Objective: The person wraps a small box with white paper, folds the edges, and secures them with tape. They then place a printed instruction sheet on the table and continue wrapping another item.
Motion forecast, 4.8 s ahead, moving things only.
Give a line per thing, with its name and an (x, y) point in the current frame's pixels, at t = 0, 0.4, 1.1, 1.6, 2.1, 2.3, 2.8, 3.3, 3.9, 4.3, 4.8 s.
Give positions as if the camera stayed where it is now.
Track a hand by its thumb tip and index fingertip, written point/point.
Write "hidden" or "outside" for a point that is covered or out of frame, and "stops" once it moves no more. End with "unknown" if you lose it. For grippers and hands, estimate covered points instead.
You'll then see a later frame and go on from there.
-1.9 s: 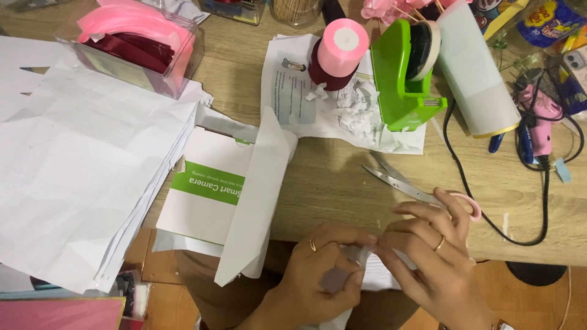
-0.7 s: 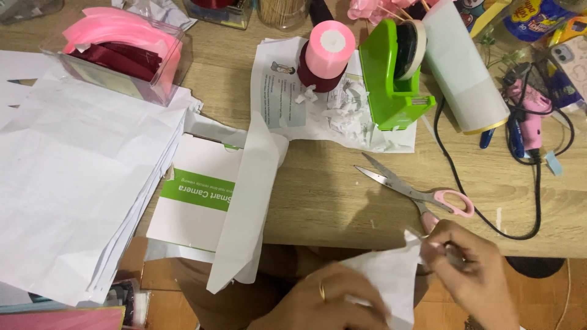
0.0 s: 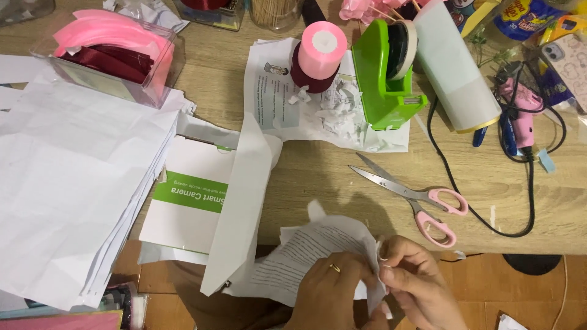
printed white paper sheet: (312, 258) (326, 261) (346, 274) (316, 283) (179, 305) (140, 264) outside (65, 196) (44, 185) (66, 184) (47, 185)
clear plastic box of pink and maroon ribbon: (108, 55) (108, 55) (108, 55) (108, 55) (108, 55) (108, 55) (108, 55) (96, 58) (86, 28) (93, 76) (122, 79)
small scrap of tape and paper: (381, 252) (390, 254) (389, 143) hidden hidden hidden hidden hidden hidden hidden hidden
left hand: (380, 307)/(370, 282) (338, 303)/(336, 299) (285, 323)/(297, 319) outside/(258, 316) outside outside outside outside outside outside outside
right hand: (384, 274)/(394, 268) (401, 252)/(407, 253) (377, 135)/(380, 136) (359, 174)/(352, 149) (329, 289)/(314, 240) (274, 231)/(274, 224) (31, 102)/outside (89, 88)/(82, 92) (86, 58)/(101, 69) (90, 105)/(105, 119) (126, 114)/(147, 124)

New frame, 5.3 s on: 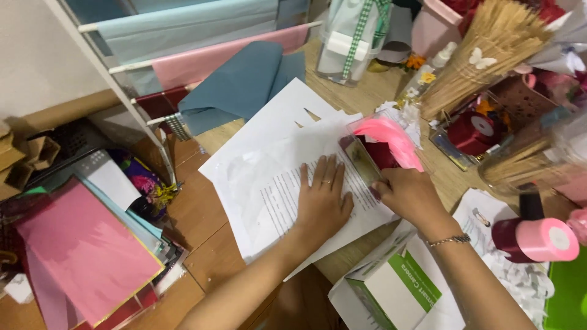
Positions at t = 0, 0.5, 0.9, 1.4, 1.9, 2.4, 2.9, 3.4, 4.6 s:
printed white paper sheet: (292, 194) (304, 197) (307, 196) (312, 196) (297, 193) (308, 196) (313, 198) stops
printed white paper sheet: (440, 303) (440, 303) (440, 303) (440, 303) (440, 303) (440, 303) (440, 303) outside outside
white and green smart camera box: (396, 291) (396, 291) (396, 291) (396, 291) (396, 291) (396, 291) (396, 291) (434, 299) (443, 307)
left hand: (347, 192)/(342, 163) (293, 187)/(281, 162) (262, 193)/(263, 169) (308, 206)/(287, 172) (340, 206)/(327, 178) (253, 193)/(238, 168) (290, 224)/(280, 194) (429, 305)/(443, 285) (439, 325)/(451, 299)
right hand: (377, 184)/(382, 193) (376, 188)/(386, 198) (376, 187)/(388, 197) (375, 186)/(382, 195) (376, 184)/(383, 192) (376, 188)/(382, 193) (394, 195)/(397, 186) (484, 314)/(469, 287) outside

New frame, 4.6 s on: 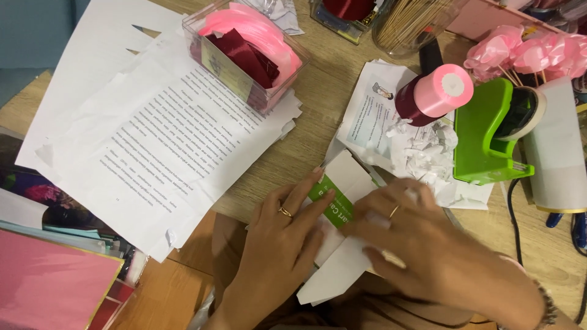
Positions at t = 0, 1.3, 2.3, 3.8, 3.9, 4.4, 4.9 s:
printed white paper sheet: (338, 269) (394, 263) (378, 255) (458, 261) (463, 263) (488, 304) (455, 294)
white and green smart camera box: (339, 202) (350, 218) (304, 178) (138, 113) (249, 138) (329, 155) (302, 128)
left hand: (324, 225)/(332, 195) (333, 238)/(329, 194) (321, 240)/(272, 165) (121, 203)/(61, 129) (250, 210)/(195, 149) (329, 210)/(345, 182) outside/(500, 310)
right hand: (362, 245)/(340, 232) (390, 294)/(385, 289) (430, 312)/(424, 316) (545, 295)/(537, 294) (559, 294)/(553, 291) outside (513, 328)/(501, 310)

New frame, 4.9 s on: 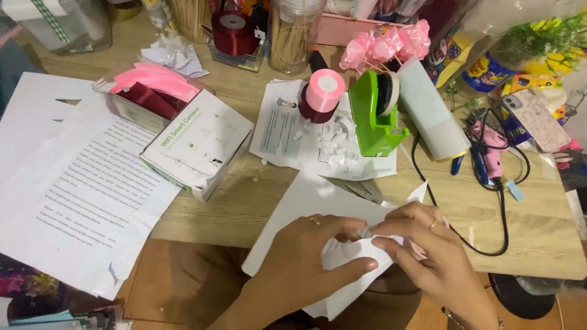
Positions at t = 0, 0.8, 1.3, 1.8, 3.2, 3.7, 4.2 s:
printed white paper sheet: (326, 229) (320, 227) (321, 230) (316, 221) (249, 254) (100, 284) outside
white and green smart camera box: (197, 142) (197, 142) (197, 142) (197, 142) (197, 142) (183, 155) (273, 183)
left hand: (373, 267)/(367, 233) (360, 254)/(354, 262) (362, 265)/(356, 270) (359, 251)/(376, 218) (192, 319)/(170, 286) unknown
right hand: (382, 245)/(373, 234) (382, 249)/(374, 247) (383, 253)/(381, 248) (384, 237)/(370, 231) (346, 266)/(334, 209) (201, 192)/(148, 131) (288, 207)/(273, 138)

